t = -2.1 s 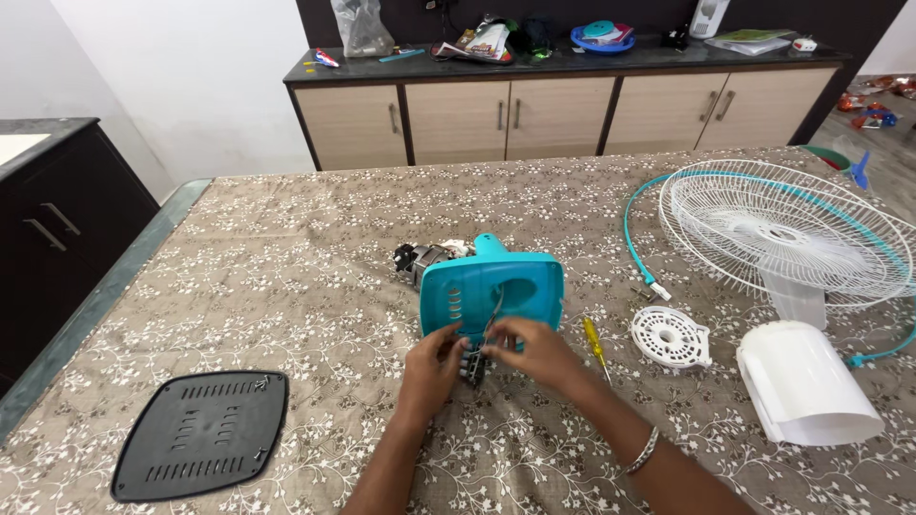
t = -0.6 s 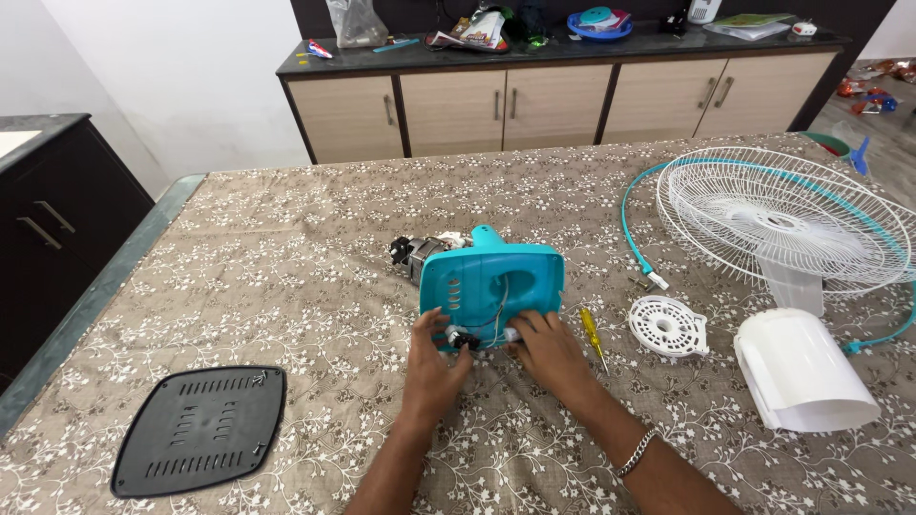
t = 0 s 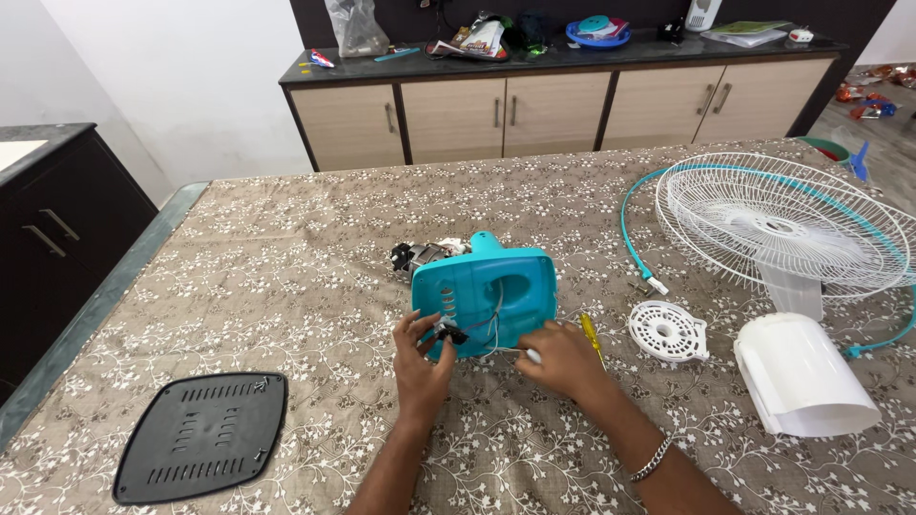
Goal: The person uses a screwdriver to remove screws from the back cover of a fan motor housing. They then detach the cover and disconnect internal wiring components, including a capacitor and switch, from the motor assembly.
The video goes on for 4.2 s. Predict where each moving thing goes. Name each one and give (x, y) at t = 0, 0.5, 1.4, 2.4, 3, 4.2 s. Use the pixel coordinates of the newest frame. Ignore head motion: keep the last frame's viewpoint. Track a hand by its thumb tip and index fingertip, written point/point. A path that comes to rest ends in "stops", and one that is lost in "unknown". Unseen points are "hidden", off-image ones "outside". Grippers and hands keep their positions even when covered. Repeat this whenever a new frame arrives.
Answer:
white cylindrical capacitor with wires: (534, 356) (541, 360) (554, 368) (562, 374) (546, 390) (558, 387)
black fan switch block: (449, 333) (463, 349) (468, 353) hidden hidden hidden
left hand: (449, 342)/(418, 312) (455, 350)/(443, 325) (514, 328)/(522, 316) (505, 334)/(496, 360) (506, 339)/(504, 333) (500, 346)/(498, 338)
right hand: (522, 362)/(526, 356) (515, 367)/(530, 348) (543, 318)/(536, 328) (557, 312)/(560, 327) (522, 333)/(515, 350) (518, 339)/(511, 347)

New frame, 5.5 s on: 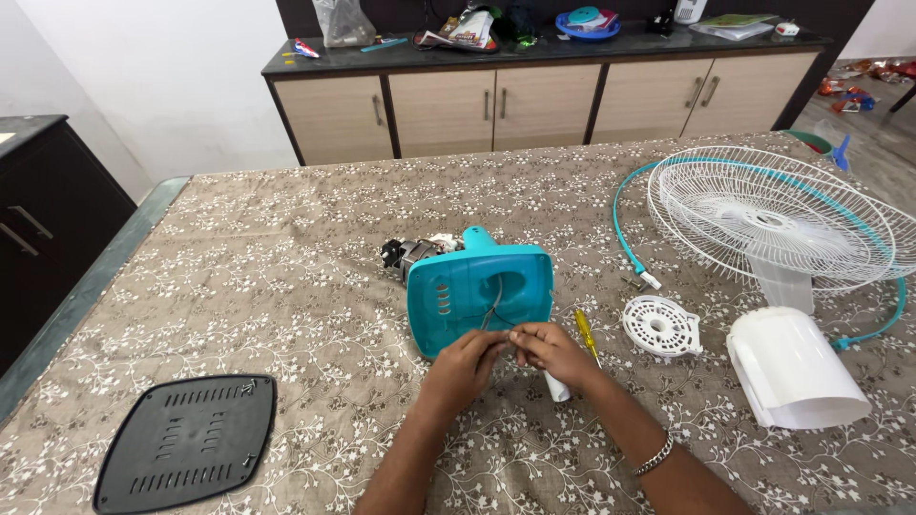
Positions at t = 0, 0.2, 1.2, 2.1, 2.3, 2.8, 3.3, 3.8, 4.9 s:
white cylindrical capacitor with wires: (557, 388) (558, 389) (555, 382) (514, 370) (512, 367) (506, 377) (521, 381) (515, 357) (528, 387)
left hand: (501, 346)/(502, 334) (498, 345)/(498, 338) (499, 338)/(498, 336) (517, 352)/(509, 331) (506, 345)/(501, 322) (503, 339)/(503, 335) (496, 331)/(500, 336) stops
right hand: (516, 337)/(508, 348) (514, 340)/(508, 352) (513, 339)/(505, 345) (514, 335)/(510, 331) (520, 325)/(514, 320) (517, 330)/(512, 329) (516, 324)/(512, 326) (531, 309)/(520, 310) (517, 320)/(511, 336)

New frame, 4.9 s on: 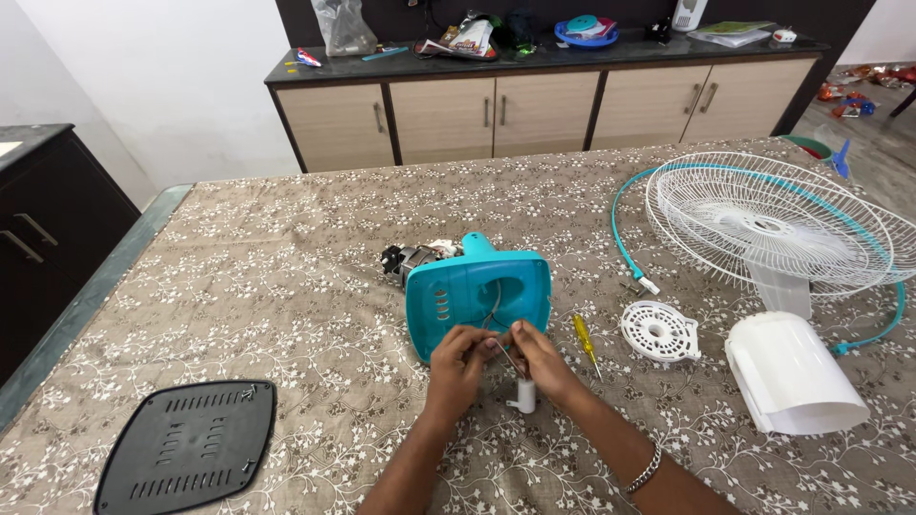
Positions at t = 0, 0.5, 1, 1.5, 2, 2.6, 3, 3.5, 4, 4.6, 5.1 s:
left hand: (487, 343)/(491, 336) (480, 345)/(483, 336) (484, 344)/(487, 331) (488, 348)/(488, 343) (486, 342)/(487, 345) (483, 342)/(477, 353) (472, 331)/(480, 347) (489, 345)/(493, 339) (483, 336)/(488, 337) (483, 344)/(488, 327) (489, 349)/(493, 348)
right hand: (514, 329)/(509, 345) (497, 350)/(517, 349) (505, 343)/(519, 349) (504, 346)/(530, 350) (499, 350)/(524, 358) (497, 353)/(518, 363) (498, 352)/(506, 354) (505, 345)/(532, 346) (497, 350)/(517, 361) (505, 343)/(499, 342) (501, 349)/(494, 353)

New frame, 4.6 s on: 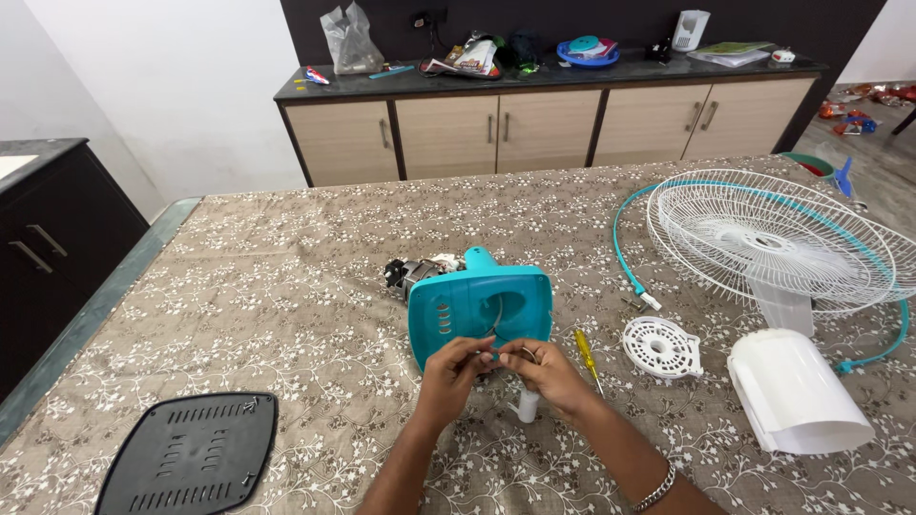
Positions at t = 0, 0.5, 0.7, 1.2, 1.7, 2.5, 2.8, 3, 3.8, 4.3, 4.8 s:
left hand: (486, 356)/(490, 340) (491, 362)/(495, 361) (490, 362)/(494, 361) (491, 356)/(490, 352) (491, 361)/(499, 346) (491, 350)/(484, 351) (490, 345)/(485, 348) (492, 361)/(498, 338) (492, 353)/(486, 359) (481, 368)/(492, 361) (484, 362)/(481, 364)

